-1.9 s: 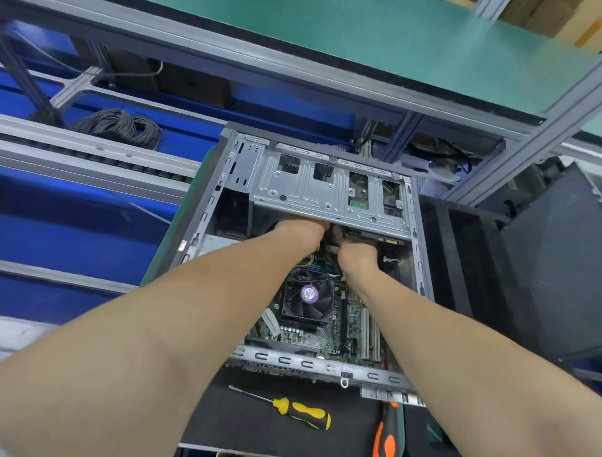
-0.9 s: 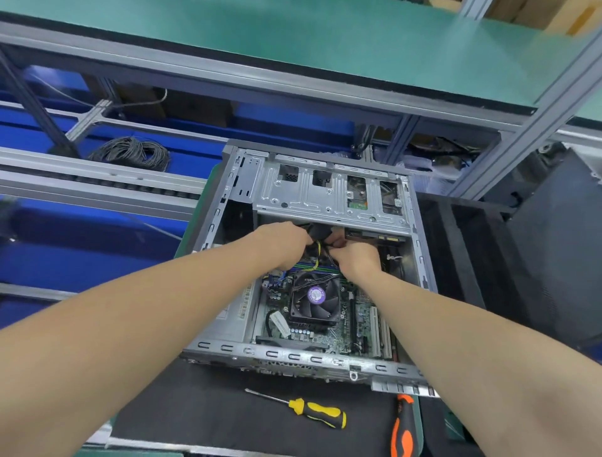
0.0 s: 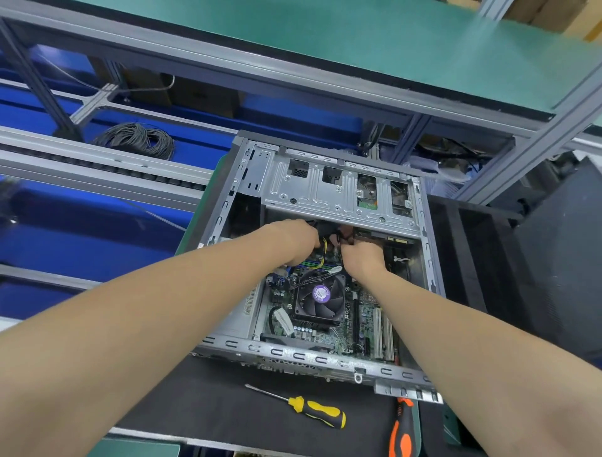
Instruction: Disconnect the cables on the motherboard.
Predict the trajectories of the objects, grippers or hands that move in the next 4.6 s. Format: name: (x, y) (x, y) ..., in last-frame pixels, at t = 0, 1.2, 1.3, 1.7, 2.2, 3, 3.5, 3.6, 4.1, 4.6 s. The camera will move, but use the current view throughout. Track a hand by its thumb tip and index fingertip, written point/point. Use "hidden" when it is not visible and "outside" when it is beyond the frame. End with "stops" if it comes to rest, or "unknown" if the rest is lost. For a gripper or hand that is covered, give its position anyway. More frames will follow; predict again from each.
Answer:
blue and black cable bundle: (290, 269) (337, 222) (342, 212) (391, 196) (420, 184) (285, 183) (295, 189) stops
left hand: (285, 246)/(317, 236) (374, 152)/(370, 203) (381, 132)/(382, 183) (440, 184)/(430, 195) (412, 243)/(451, 192) (290, 182)/(293, 196) (299, 195)/(302, 212) (299, 197)/(302, 214) (301, 200)/(309, 214) (303, 196)/(310, 214)
right hand: (339, 237)/(341, 251) (411, 186)/(383, 201) (405, 186)/(379, 198) (411, 182)/(392, 174) (440, 190)/(425, 181) (348, 271)/(341, 269) (327, 238)/(323, 250) (323, 241)/(337, 246) (337, 244)/(333, 242) (344, 253)/(334, 253)

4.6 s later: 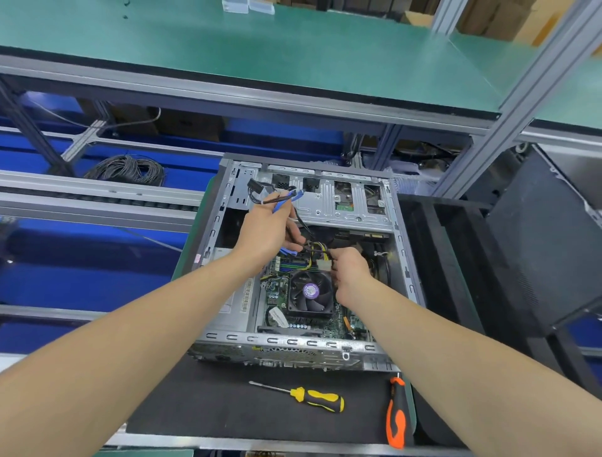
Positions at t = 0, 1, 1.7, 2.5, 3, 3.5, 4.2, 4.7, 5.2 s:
blue and black cable bundle: (279, 201) (507, 162) (456, 250) (449, 233) (458, 257) stops
left hand: (285, 205)/(292, 220) (532, 107)/(514, 147) (459, 235)/(460, 230) (464, 224)/(476, 229) (330, 228)/(336, 242) (292, 242)/(301, 246) (276, 247)/(282, 254) (277, 249)/(283, 251) (275, 248)/(282, 247)
right hand: (329, 254)/(320, 254) (515, 188)/(495, 169) (483, 261)/(479, 250) (471, 236)/(466, 228) (371, 206)/(365, 220) (332, 256)/(324, 241) (318, 250)/(317, 238) stops

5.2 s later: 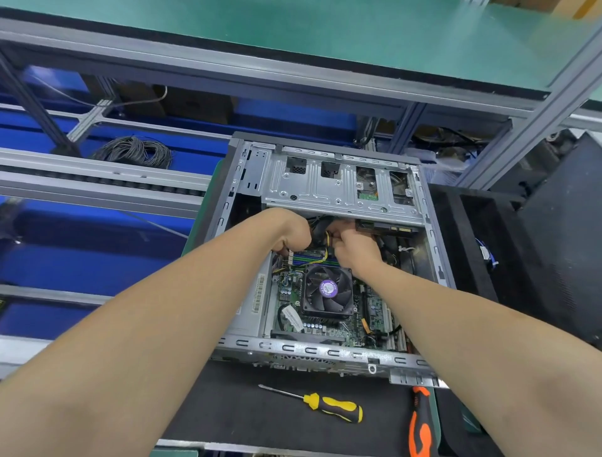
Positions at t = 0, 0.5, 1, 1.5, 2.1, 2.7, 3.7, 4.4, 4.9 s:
left hand: (289, 238)/(296, 238) (292, 237)/(300, 236) (293, 240)/(299, 237) (269, 228)/(278, 241) (265, 243)/(264, 249) (267, 257)/(259, 263) (280, 264)/(283, 275) (267, 249)/(271, 251) (262, 256)/(260, 259)
right hand: (338, 240)/(334, 229) (337, 240)/(331, 228) (336, 238)/(341, 241) (326, 235)/(316, 247) (290, 240)/(295, 235) (287, 241)/(297, 251) (307, 253)/(304, 247) (274, 272)/(281, 257) (276, 270)/(286, 261)

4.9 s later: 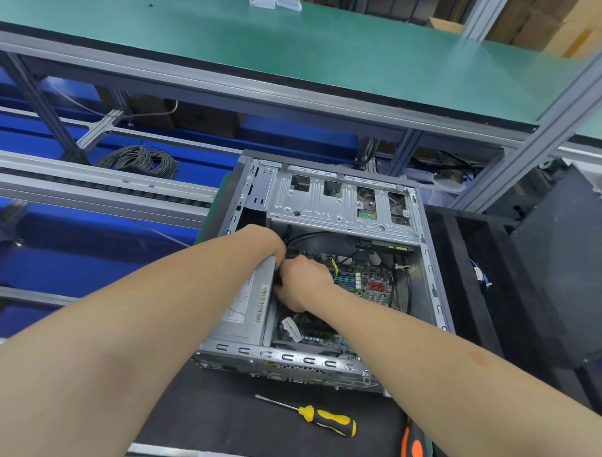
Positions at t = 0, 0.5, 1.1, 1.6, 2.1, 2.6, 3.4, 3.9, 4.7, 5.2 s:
left hand: (264, 269)/(261, 271) (268, 264)/(267, 263) (272, 273)/(264, 267) (324, 255)/(316, 260) (355, 338)/(353, 309) (349, 338)/(352, 317) (347, 335)/(349, 316) (350, 335)/(362, 318) (374, 274)/(390, 281) (413, 412)/(421, 437)
right hand: (277, 283)/(286, 274) (280, 278)/(288, 279) (287, 257)/(297, 277) (338, 290)/(351, 288) (366, 346)/(385, 343) (355, 358)/(373, 349) (354, 357)/(358, 350) (362, 336)/(367, 341) (370, 294)/(387, 301) (418, 431)/(431, 445)

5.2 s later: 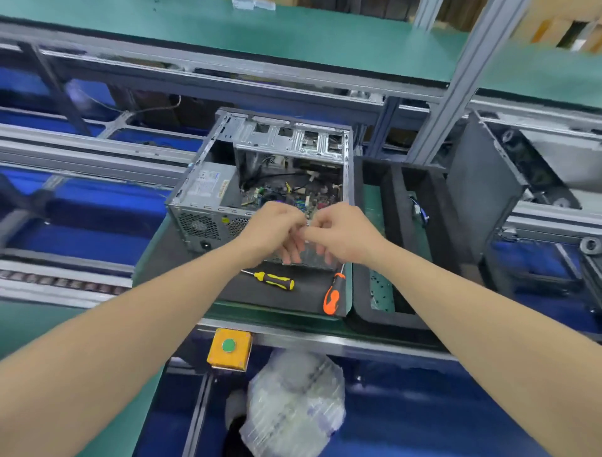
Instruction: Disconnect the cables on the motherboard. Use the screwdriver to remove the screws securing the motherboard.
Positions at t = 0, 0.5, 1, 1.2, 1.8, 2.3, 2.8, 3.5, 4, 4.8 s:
long orange and black screwdriver: (335, 287) (336, 290) (393, 263) (403, 235) (351, 100) (279, 12) outside (252, 50) (258, 67) (255, 70)
left hand: (304, 225)/(307, 237) (328, 275)/(335, 278) (360, 251)/(392, 257) (376, 215)/(407, 215) (284, 143)/(289, 149) (261, 117)/(261, 119) (257, 105)/(258, 107) (239, 158)/(237, 169) (237, 188)/(246, 185) (237, 184)/(251, 181)
right hand: (305, 234)/(315, 244) (328, 283)/(348, 286) (394, 263)/(385, 265) (406, 232)/(397, 249) (344, 90)/(348, 93) outside/(279, 4) outside (241, 50)/(258, 55) (247, 66)/(261, 66) (244, 70)/(257, 70)

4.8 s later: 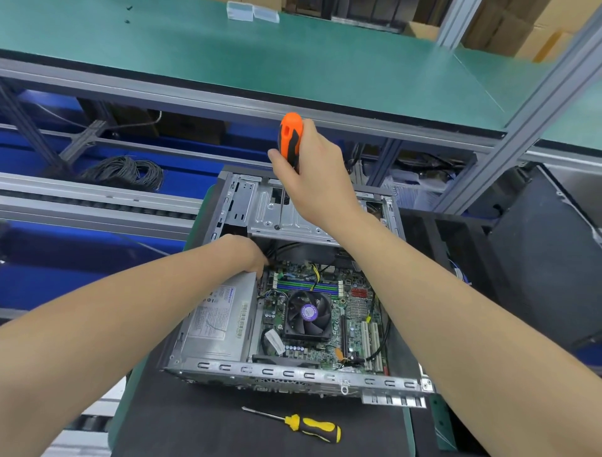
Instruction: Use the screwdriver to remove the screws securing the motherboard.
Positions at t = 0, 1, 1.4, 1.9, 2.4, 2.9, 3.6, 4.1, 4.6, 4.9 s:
long orange and black screwdriver: (290, 151) (278, 157) (289, 157) (287, 154) (292, 141) (298, 119) (360, 95) (375, 82) (308, 130) (299, 157)
left hand: (250, 271)/(265, 257) (270, 201)/(269, 199) (279, 205)/(288, 203) (284, 207)/(282, 203) (289, 198)/(287, 192) (288, 200)/(292, 198) (294, 214)/(294, 222) (292, 231)/(292, 239) (277, 242)/(282, 237) (285, 236)/(291, 233)
right hand: (272, 150)/(292, 150) (258, 143)/(277, 130) (285, 151)/(273, 135) (270, 159)/(283, 151) (280, 143)/(293, 138) (286, 118)/(298, 107) (355, 100)/(370, 85) (379, 89)/(395, 69) (288, 139)/(315, 129) (278, 164)/(303, 156)

